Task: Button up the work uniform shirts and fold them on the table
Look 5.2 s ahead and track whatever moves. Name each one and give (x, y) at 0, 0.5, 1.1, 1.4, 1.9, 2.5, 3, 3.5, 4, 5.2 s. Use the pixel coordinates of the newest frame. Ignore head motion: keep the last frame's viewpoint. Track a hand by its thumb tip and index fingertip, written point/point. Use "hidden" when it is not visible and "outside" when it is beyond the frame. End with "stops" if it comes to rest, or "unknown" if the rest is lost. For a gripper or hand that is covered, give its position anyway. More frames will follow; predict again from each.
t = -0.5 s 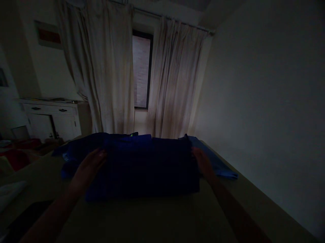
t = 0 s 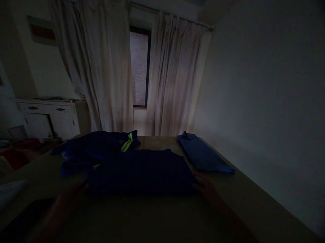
dark blue work shirt with reflective stripes: (142, 174) (157, 216) (156, 212) (157, 206) (223, 181) (207, 161) stops
dark blue work shirt with reflective stripes: (96, 148) (96, 148) (96, 148) (96, 148) (96, 148) (109, 140) (123, 149) (147, 166) (153, 185) (149, 179)
right hand: (193, 184)/(191, 175) (197, 198)/(192, 187) (177, 184)/(175, 176) (177, 202)/(170, 188) (208, 131)/(210, 134) (166, 177)/(165, 169) (166, 173)/(165, 168) (170, 183)/(168, 167) (190, 198)/(190, 197) outside/(165, 210)

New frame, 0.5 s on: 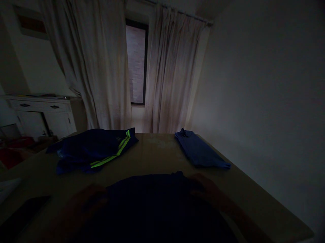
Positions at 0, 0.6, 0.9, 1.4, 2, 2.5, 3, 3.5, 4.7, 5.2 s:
dark blue work shirt with reflective stripes: (155, 209) (154, 205) (155, 200) (218, 175) (203, 156) stops
dark blue work shirt with reflective stripes: (94, 148) (94, 148) (94, 148) (94, 148) (94, 145) (114, 156) (143, 171) (147, 186) (140, 186) (140, 186)
right hand: (193, 191)/(189, 180) (174, 178)/(172, 171) (174, 195)/(168, 183) (205, 127)/(207, 130) (163, 172)/(163, 164) (164, 168)/(163, 163) (167, 177)/(166, 163) (187, 191)/(186, 191) (174, 234)/(162, 203) (165, 220)/(157, 196)

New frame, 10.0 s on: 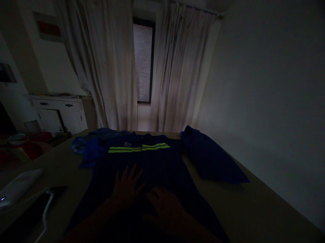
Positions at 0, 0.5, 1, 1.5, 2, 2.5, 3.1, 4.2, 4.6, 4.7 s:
dark blue work shirt with reflective stripes: (143, 186) (144, 180) stops
left hand: (142, 185)/(143, 171) (145, 173)/(145, 163) (145, 174)/(146, 164) (151, 184)/(151, 189) (152, 183)/(153, 186) (146, 180)/(151, 178) (149, 175)/(149, 175) (151, 171)/(148, 170) unknown
right hand: (145, 223)/(147, 198) (153, 190)/(152, 187) (156, 190)/(154, 188) (156, 195)/(155, 193) (154, 189)/(154, 189) (163, 181)/(155, 174) (159, 187)/(153, 189) (153, 176)/(151, 178) stops

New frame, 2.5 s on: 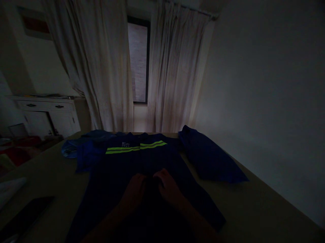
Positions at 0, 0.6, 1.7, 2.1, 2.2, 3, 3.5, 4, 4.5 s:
left hand: (144, 183)/(149, 180) (147, 178)/(147, 177) (149, 174)/(146, 173) unknown
right hand: (162, 184)/(154, 177) (157, 190)/(152, 193) (151, 179)/(150, 180) (152, 179)/(150, 180) (151, 179)/(150, 180) (149, 181)/(149, 183) (153, 180)/(154, 178) (151, 173)/(145, 167) (149, 169)/(150, 170)

